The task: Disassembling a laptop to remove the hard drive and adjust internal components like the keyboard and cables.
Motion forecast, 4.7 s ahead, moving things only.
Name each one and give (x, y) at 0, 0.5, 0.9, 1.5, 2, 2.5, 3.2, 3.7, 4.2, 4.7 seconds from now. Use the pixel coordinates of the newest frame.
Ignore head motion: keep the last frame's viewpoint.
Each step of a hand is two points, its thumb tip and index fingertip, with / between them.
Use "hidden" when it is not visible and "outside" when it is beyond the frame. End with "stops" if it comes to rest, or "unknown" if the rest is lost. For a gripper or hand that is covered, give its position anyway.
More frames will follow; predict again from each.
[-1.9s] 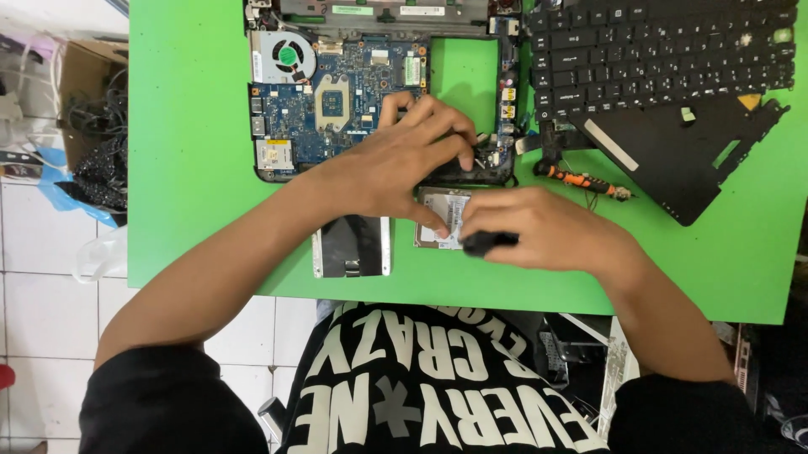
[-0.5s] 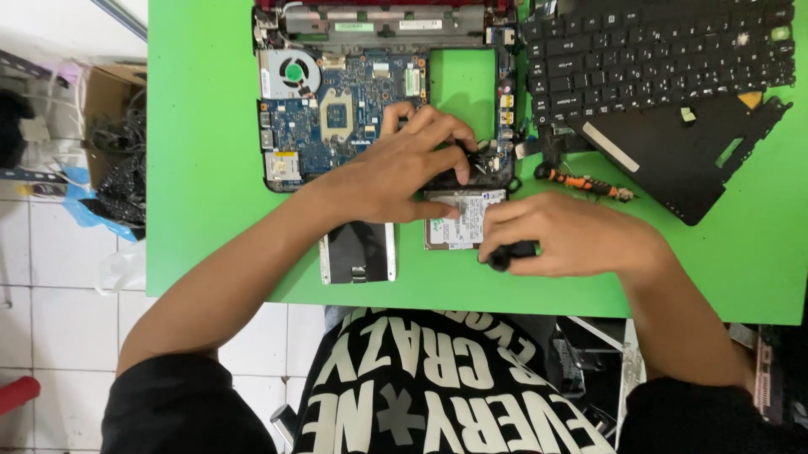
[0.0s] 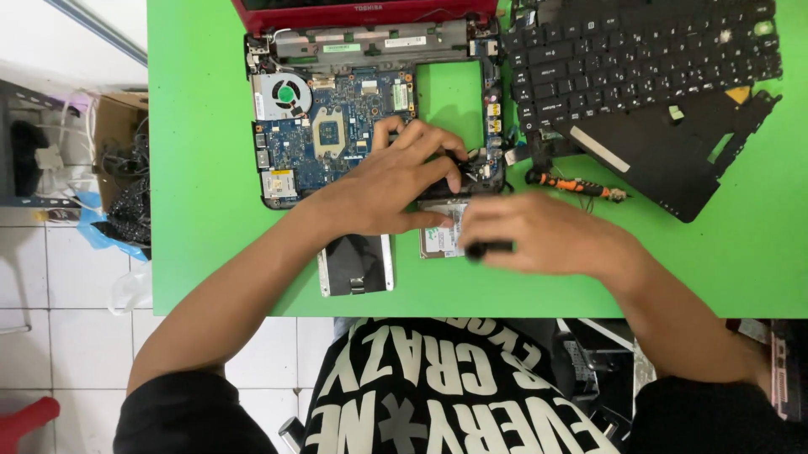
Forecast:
black cleaning cloth: (485, 250) (481, 221) (481, 230) (489, 272) (481, 243) (479, 218) (471, 242) (443, 215) (438, 214) (453, 193)
hard drive with white label: (460, 228) (460, 229) (461, 232) (462, 232) (464, 230) (467, 234) (464, 227) (448, 213) (443, 211) (442, 209)
left hand: (454, 224)/(449, 189) (457, 227)/(449, 190) (449, 228)/(445, 189) (448, 248)/(444, 192) (449, 249)/(441, 190) (450, 248)/(444, 189) (450, 243)/(449, 190) (431, 179)/(410, 69) (433, 172)/(445, 75) (426, 181)/(436, 99)
right hand: (482, 256)/(454, 247) (474, 224)/(468, 218) (473, 237)/(464, 227) (478, 286)/(468, 280) (468, 254)/(462, 244) (464, 218)/(462, 211) (478, 248)/(461, 228) (450, 208)/(432, 206) (444, 209)/(427, 211) (449, 198)/(437, 171)

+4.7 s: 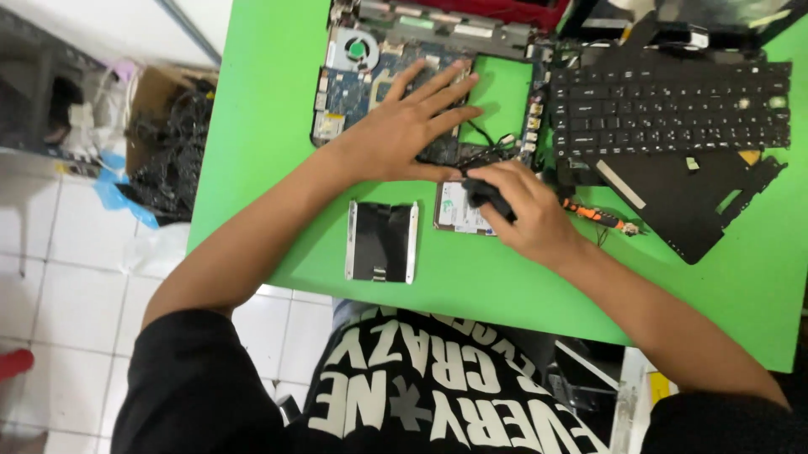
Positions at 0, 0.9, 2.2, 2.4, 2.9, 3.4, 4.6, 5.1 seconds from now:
black cleaning cloth: (486, 195) (490, 194) (475, 231) (480, 214) (468, 225) (473, 200) (457, 202) (454, 215)
left hand: (464, 180)/(485, 109) (452, 185)/(455, 180) (441, 216)/(458, 182) (439, 216)/(460, 179) (441, 218)/(467, 158) (447, 219)/(471, 151) (443, 171)/(475, 146) (444, 172)/(449, 183)
right hand: (481, 200)/(475, 172) (479, 192)/(478, 165) (473, 221)/(456, 209) (476, 207)/(463, 193) (468, 212)/(449, 203) (468, 190)/(457, 183) (455, 189)/(445, 181) (443, 210)/(437, 196)

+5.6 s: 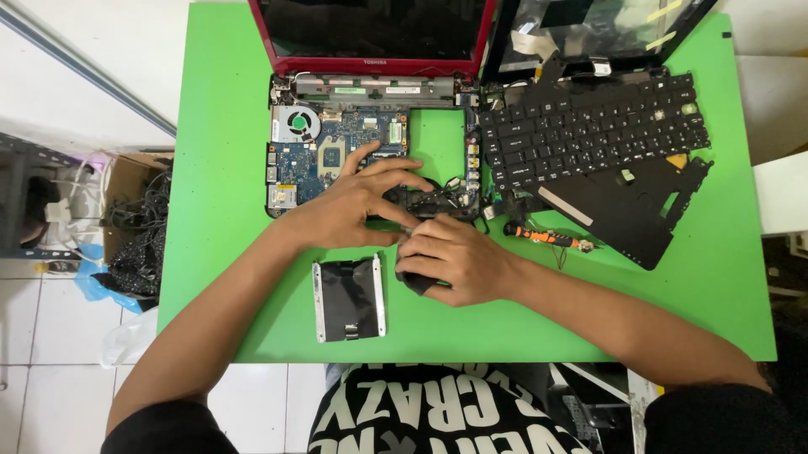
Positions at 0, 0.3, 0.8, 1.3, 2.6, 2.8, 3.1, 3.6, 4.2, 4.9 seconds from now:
black cleaning cloth: (418, 277) (421, 275) (428, 280) (432, 285) (440, 301) (424, 299) (438, 293) (453, 290) (447, 272) (445, 237)
left hand: (405, 237)/(417, 235) (407, 236)/(414, 235) (406, 237)/(413, 237) (404, 238)/(420, 228) (403, 252)/(414, 235) (404, 252)/(412, 234) (405, 253)/(411, 235) (407, 249)/(415, 233) (405, 247)/(414, 232) (403, 256)/(408, 213)
right hand: (404, 282)/(398, 268) (408, 279)/(400, 266) (416, 281)/(408, 272) (418, 284)/(411, 274) (429, 280)/(426, 284) (412, 283)/(411, 285) (425, 287)/(428, 281) (436, 300)/(439, 276) (421, 275)/(425, 268) (434, 231)/(426, 222)

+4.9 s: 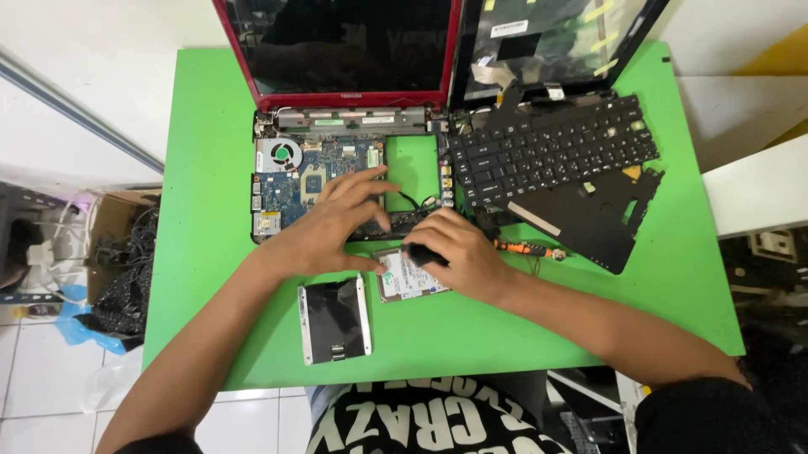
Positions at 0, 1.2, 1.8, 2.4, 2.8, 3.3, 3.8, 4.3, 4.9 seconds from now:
black cleaning cloth: (424, 255) (408, 260) (434, 259) (455, 259) (454, 258) (438, 259) (426, 261) (469, 281) (460, 270)
hard drive with white label: (413, 272) (410, 288) stops
left hand: (385, 275)/(388, 233) (385, 281)/(389, 231) (381, 276)/(399, 276) stops
right hand: (414, 250)/(405, 241) (411, 256)/(394, 254) (424, 264)/(420, 259) (457, 264)/(442, 261) (457, 265)/(442, 259) (441, 263)/(427, 260) (426, 262)/(412, 258) (474, 289)/(458, 279) (464, 278)/(447, 263)

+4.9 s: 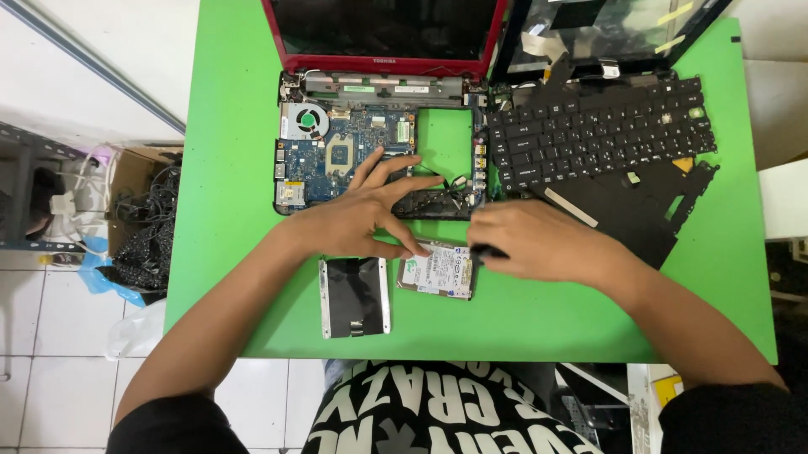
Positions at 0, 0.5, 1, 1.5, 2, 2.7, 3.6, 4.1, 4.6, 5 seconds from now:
black cleaning cloth: (486, 252) (475, 283) (471, 268) (468, 268) (468, 241) (486, 243) (478, 260) (493, 239) (495, 231) (487, 238)
hard drive with white label: (437, 269) (440, 265) (446, 264) (440, 269) (436, 274) (439, 274) (431, 269) (424, 274) (363, 285) (362, 292)
left hand: (413, 258)/(427, 257) (413, 252)/(427, 257) (416, 252)/(432, 256) (413, 258)/(425, 258) (412, 260)/(427, 258) (419, 301)/(423, 257) (419, 302)/(423, 240) (401, 304)/(426, 246) (332, 298)/(390, 260) (339, 287)/(391, 263)
right hand: (489, 261)/(473, 244) (484, 289)/(474, 279) (485, 271)/(470, 265) (475, 276)/(458, 259) (455, 244)/(450, 230) (472, 246)/(475, 238) (477, 264)/(469, 253) (479, 242)/(475, 225) (486, 227)/(477, 220) (479, 235)/(470, 228)

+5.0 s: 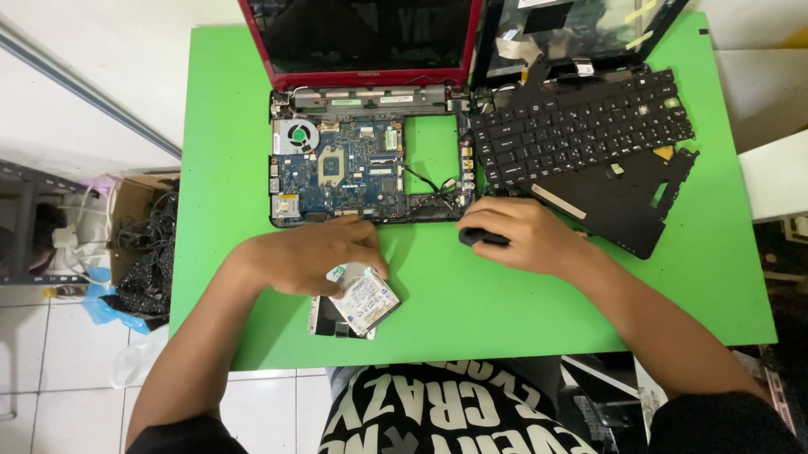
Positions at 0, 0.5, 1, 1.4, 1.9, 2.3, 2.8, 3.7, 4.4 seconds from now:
black cleaning cloth: (480, 237) (471, 246) (471, 246) (471, 244) (466, 259) (465, 258) (465, 257) (442, 294) (442, 291)
hard drive with white label: (362, 298) (361, 293) (372, 287) (365, 290) (374, 286) (386, 290) (391, 295) (377, 293) (377, 293)
black and silver drive caddy: (343, 306) (343, 306) (358, 305) (352, 302) (366, 307) (380, 309) (387, 304) (381, 300) (381, 300)
left hand: (339, 295)/(389, 268) (344, 283)/(385, 260) (347, 280)/(356, 256) (349, 279)/(372, 249) (357, 277)/(379, 243) (355, 347)/(413, 243) (368, 339)/(397, 267) (427, 222)/(427, 206) (507, 185)/(514, 77)
right hand: (472, 235)/(463, 228) (462, 242)/(451, 236) (462, 241)/(451, 238) (464, 240)/(452, 238) (462, 254)/(445, 252) (464, 253)/(446, 253) (464, 251)/(449, 253) (432, 289)/(425, 284) (436, 299)/(429, 282)

